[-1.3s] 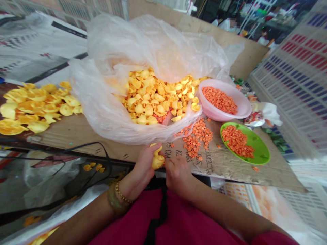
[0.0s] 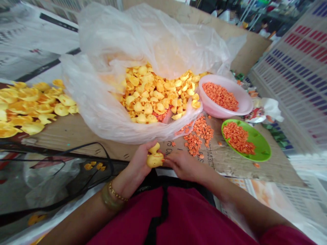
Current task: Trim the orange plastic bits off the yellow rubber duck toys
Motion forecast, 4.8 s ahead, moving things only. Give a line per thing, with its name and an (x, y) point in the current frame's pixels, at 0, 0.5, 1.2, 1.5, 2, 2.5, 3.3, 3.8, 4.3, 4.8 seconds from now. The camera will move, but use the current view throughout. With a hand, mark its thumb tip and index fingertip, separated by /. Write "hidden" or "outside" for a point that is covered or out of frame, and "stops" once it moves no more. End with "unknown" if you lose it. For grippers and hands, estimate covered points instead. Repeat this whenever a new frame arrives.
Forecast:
yellow duck toy shell: (155, 157) (154, 161) (158, 165) (160, 162) (154, 164) hidden hidden hidden hidden hidden
yellow duck toy shell: hidden hidden hidden hidden hidden (182, 112) (170, 148) (167, 159) (143, 158) (149, 158)
left hand: (158, 141)/(158, 145) (153, 146)/(158, 147) (161, 150)/(164, 152) (164, 148)/(166, 152) (165, 145)/(164, 145) unknown
right hand: (171, 158)/(170, 162) (174, 145)/(172, 146) (172, 166)/(162, 169) (174, 166)/(166, 166) (172, 145)/(170, 148) (181, 115)/(182, 117) (193, 134)/(193, 137) (170, 143)/(172, 146) (181, 147)/(176, 148) (173, 150)/(170, 153)

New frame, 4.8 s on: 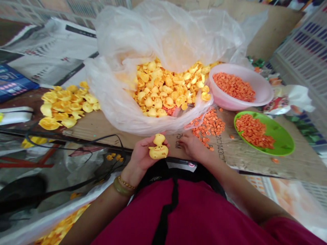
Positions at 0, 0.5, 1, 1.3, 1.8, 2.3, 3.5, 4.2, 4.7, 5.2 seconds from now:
yellow duck toy shell: (158, 148) (162, 148) (163, 150) (164, 151) (173, 148) (174, 151) (174, 156) (171, 156) hidden hidden
left hand: (158, 138)/(165, 134) (161, 135)/(164, 137) (163, 138)/(166, 141) (166, 137)/(168, 140) (176, 134)/(179, 137) (173, 137)/(180, 138) (175, 143)/(181, 145) (177, 142)/(180, 145) unknown
right hand: (182, 142)/(179, 145) (175, 148)/(170, 151) (174, 153)/(168, 155) (177, 159)/(174, 158) (195, 148)/(194, 153) (192, 141)/(191, 144) (183, 157)/(173, 159) (183, 163)/(175, 162) (168, 105)/(170, 112) (172, 90)/(172, 94)

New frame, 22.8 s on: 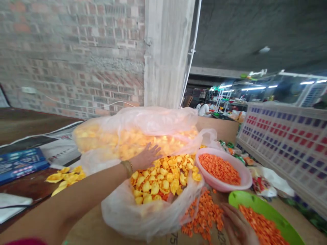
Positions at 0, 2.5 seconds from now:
right hand: (220, 213)/(214, 202) (210, 162)/(214, 167)

